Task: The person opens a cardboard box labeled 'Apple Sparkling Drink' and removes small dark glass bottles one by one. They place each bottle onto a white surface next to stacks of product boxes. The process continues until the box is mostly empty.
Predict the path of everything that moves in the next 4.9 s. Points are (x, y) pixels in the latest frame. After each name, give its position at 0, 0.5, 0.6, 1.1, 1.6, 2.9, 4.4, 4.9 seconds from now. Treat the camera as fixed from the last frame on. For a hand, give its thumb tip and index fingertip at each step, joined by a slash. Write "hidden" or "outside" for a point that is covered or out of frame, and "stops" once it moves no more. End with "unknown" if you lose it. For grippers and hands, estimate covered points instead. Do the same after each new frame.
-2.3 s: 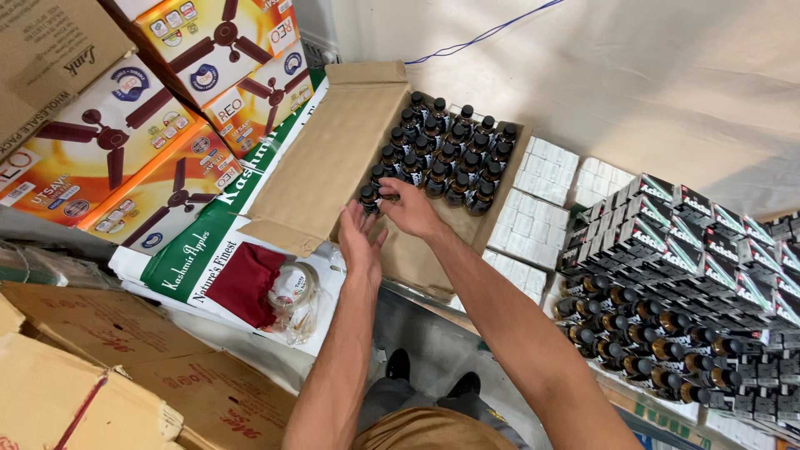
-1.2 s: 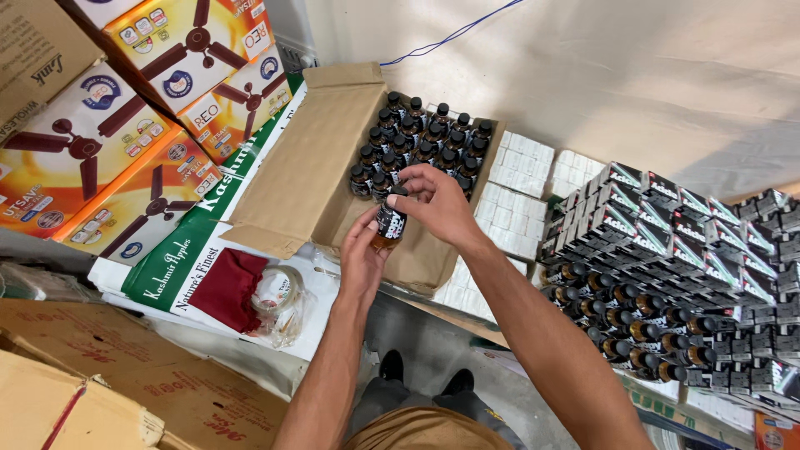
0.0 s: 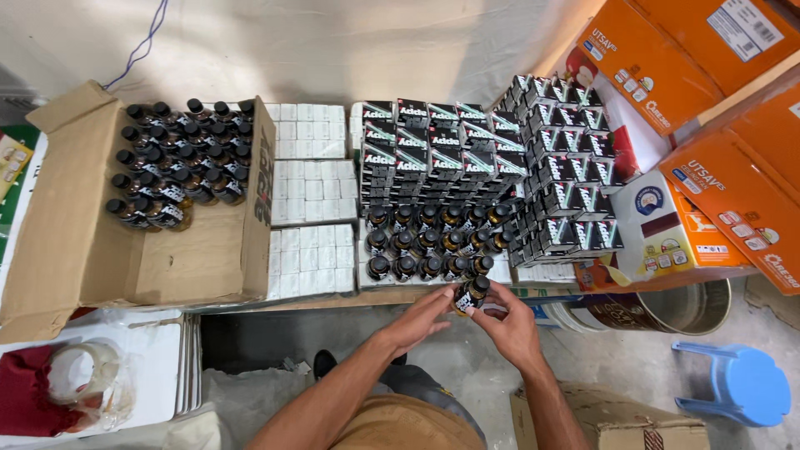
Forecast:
small dark glass bottle: (471, 296) (512, 273) (508, 271) (507, 267) (488, 259) stops
small dark glass bottle: (225, 186) (225, 186) (225, 186) (225, 186) (225, 186) (215, 183) (340, 221) (337, 217)
left hand: (451, 290)/(457, 285) (496, 290)/(497, 291) (491, 288)/(494, 289) (487, 276)/(491, 274) (451, 267)/(462, 259) (188, 172)/(214, 177) (346, 228)/(343, 205) (339, 228)/(336, 201)
right hand: (467, 311)/(483, 282) (504, 282)/(517, 258) (501, 281)/(514, 256) (504, 286)/(522, 257) (494, 265)/(485, 260) (242, 174)/(242, 176) (338, 211)/(346, 204) (332, 203)/(345, 199)

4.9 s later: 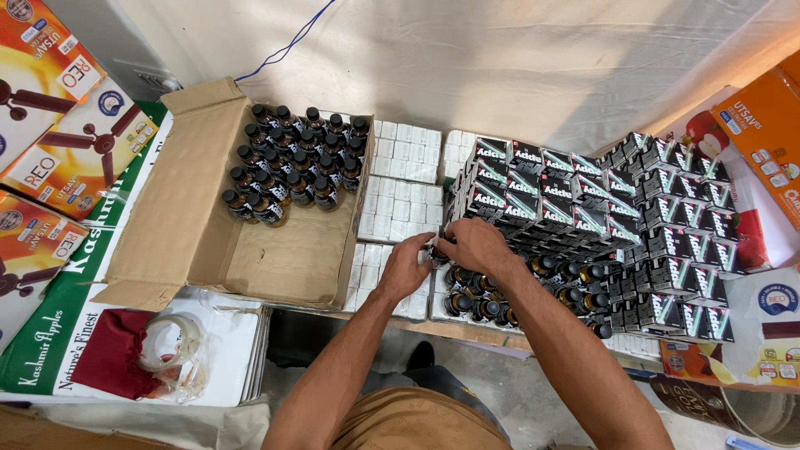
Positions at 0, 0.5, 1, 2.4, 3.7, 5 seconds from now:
small dark glass bottle: (325, 193) (325, 193) (312, 190) (421, 240) (438, 271) hidden
left hand: (430, 261)/(432, 232) (398, 213)/(398, 187) (304, 200)/(301, 177) (406, 235)/(415, 217) (424, 278)/(428, 258) (253, 227)/(248, 211)
right hand: (436, 239)/(445, 235) (389, 191)/(397, 190) (312, 179)/(311, 168) (406, 226)/(418, 220) (432, 252)/(437, 249) (253, 203)/(237, 194)

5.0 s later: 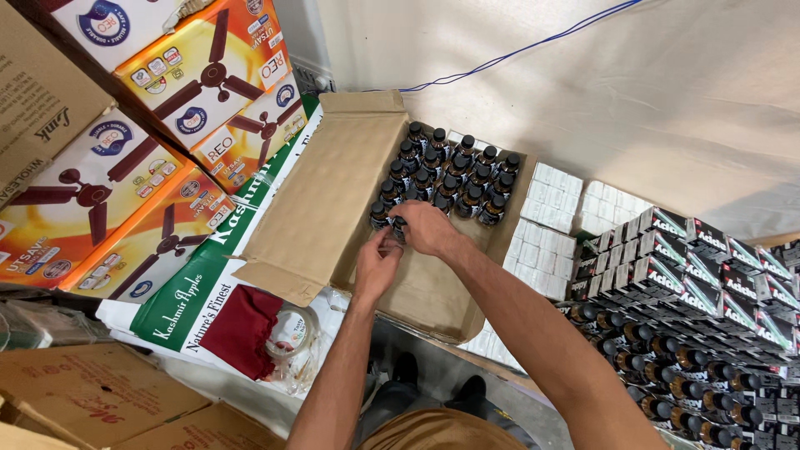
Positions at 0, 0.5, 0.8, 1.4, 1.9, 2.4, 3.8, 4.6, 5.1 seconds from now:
small dark glass bottle: (396, 231) (439, 230) (503, 255) (551, 354) (552, 368) stops
small dark glass bottle: (445, 195) (445, 195) (445, 195) (445, 195) (445, 195) (445, 195) (445, 195) (441, 211) (555, 217)
left hand: (400, 248)/(393, 229) (439, 246)/(440, 218) (505, 268)/(512, 240) (553, 362)/(557, 341) (543, 382)/(547, 362) (555, 398)/(545, 364) (466, 253)/(464, 238) (450, 239)/(435, 199) (559, 189)/(543, 164)
right hand: (406, 224)/(390, 212) (439, 228)/(437, 214) (506, 255)/(510, 239) (567, 366)/(567, 348) (570, 384)/(570, 366) (610, 370)/(601, 357) (496, 241)/(488, 221) (444, 210)/(441, 194) (570, 209)/(572, 193)

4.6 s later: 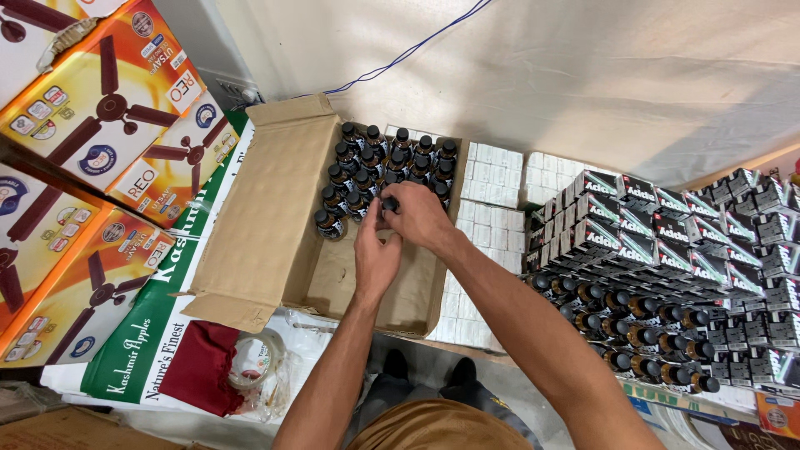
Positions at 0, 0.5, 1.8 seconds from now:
small dark glass bottle: (389, 211) (497, 200) (498, 197)
left hand: (396, 239)/(376, 201) (485, 175)/(469, 151) (513, 173)/(497, 166)
right hand: (388, 211)/(383, 195) (501, 192)/(501, 175) (499, 179)/(497, 172)

